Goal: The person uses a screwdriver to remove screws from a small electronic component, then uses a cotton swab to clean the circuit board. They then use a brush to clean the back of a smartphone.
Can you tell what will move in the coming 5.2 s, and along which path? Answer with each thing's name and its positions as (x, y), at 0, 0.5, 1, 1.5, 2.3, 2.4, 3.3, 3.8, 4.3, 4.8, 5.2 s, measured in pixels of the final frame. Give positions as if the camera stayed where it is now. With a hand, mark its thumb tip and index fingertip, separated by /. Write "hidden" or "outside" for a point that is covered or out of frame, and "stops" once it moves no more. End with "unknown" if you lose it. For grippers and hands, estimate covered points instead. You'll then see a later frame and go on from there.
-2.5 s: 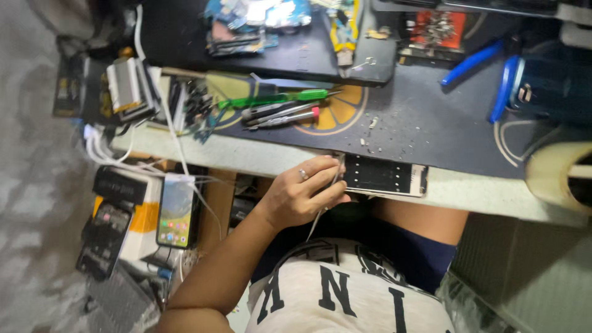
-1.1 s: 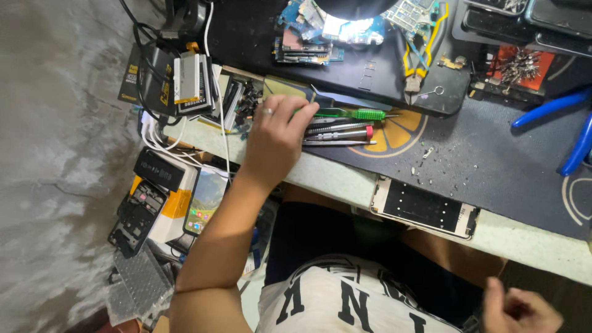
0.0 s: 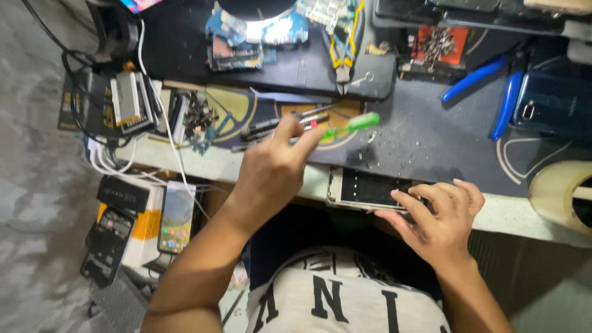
green toothbrush: (335, 131) (338, 119) (360, 120) (364, 149) (382, 118) (388, 110) (375, 144) (324, 129) (322, 148) (330, 159) (332, 159)
left hand: (303, 147)/(317, 133) (315, 136)/(326, 121) (337, 131)/(350, 123) (338, 146)/(353, 139) (359, 126)/(364, 125) (355, 119)/(369, 114) (349, 141)/(366, 134) (304, 145)/(311, 140) (307, 159)/(309, 155) (310, 171)/(309, 167) (313, 168)/(310, 166)

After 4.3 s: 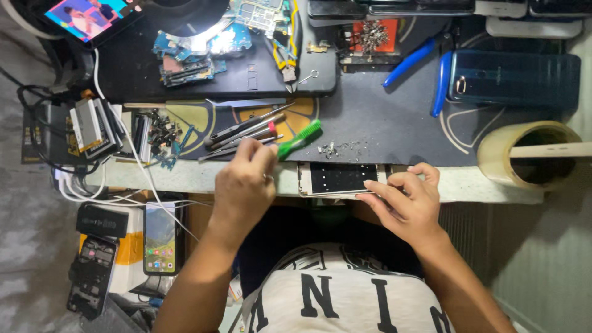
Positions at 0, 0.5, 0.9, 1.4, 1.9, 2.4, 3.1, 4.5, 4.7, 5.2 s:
green toothbrush: (287, 147) (295, 157) (297, 156) (305, 160) (313, 171) (326, 167) (324, 143) (321, 179) (290, 161) (325, 174)
white phone frame with black panel: (346, 179) (341, 177) (341, 176) (343, 178) (348, 178) (354, 178) (355, 176) stops
left hand: (275, 160)/(276, 156) (280, 170)/(278, 167) (283, 167)/(279, 166) (285, 176)/(287, 173) (292, 183)/(293, 181) (305, 174)/(305, 175) (306, 148)/(310, 149) (295, 204)/(302, 184) (281, 195)/(287, 171) (299, 190)/(305, 166)
right hand: (362, 197)/(370, 184) (356, 195)/(369, 187) (355, 194)/(367, 184) (358, 196)/(370, 186) (364, 193)/(375, 186) (367, 194)/(380, 186) (368, 192)/(381, 184) (374, 192)/(386, 184) stops

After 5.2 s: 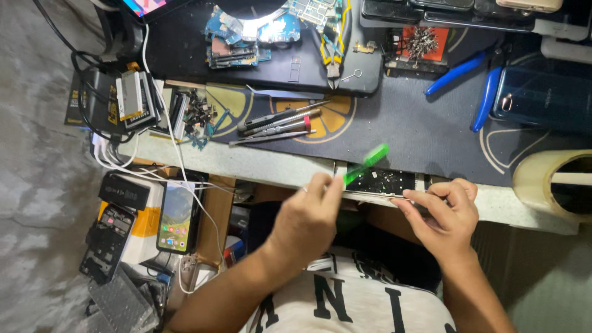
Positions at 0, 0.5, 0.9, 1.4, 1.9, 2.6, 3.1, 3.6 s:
green toothbrush: (352, 175) (333, 135) (321, 160) (340, 174) (325, 165) (355, 164) (361, 161) (335, 145)
white phone frame with black panel: (382, 182) (384, 181) (390, 183) (391, 182) (391, 181) (395, 184) stops
left hand: (323, 187)/(333, 164) (319, 161)/(326, 152) (306, 189)/(313, 170) (318, 203)/(322, 184) (308, 197)/(317, 177) (341, 197)/(350, 178) (332, 187)/(343, 167) (322, 168)/(329, 153)
right hand: (396, 200)/(410, 193) (398, 202)/(411, 193) (404, 203)/(418, 194) (406, 203)/(419, 193) (406, 204)/(419, 194) (409, 206)/(423, 195) stops

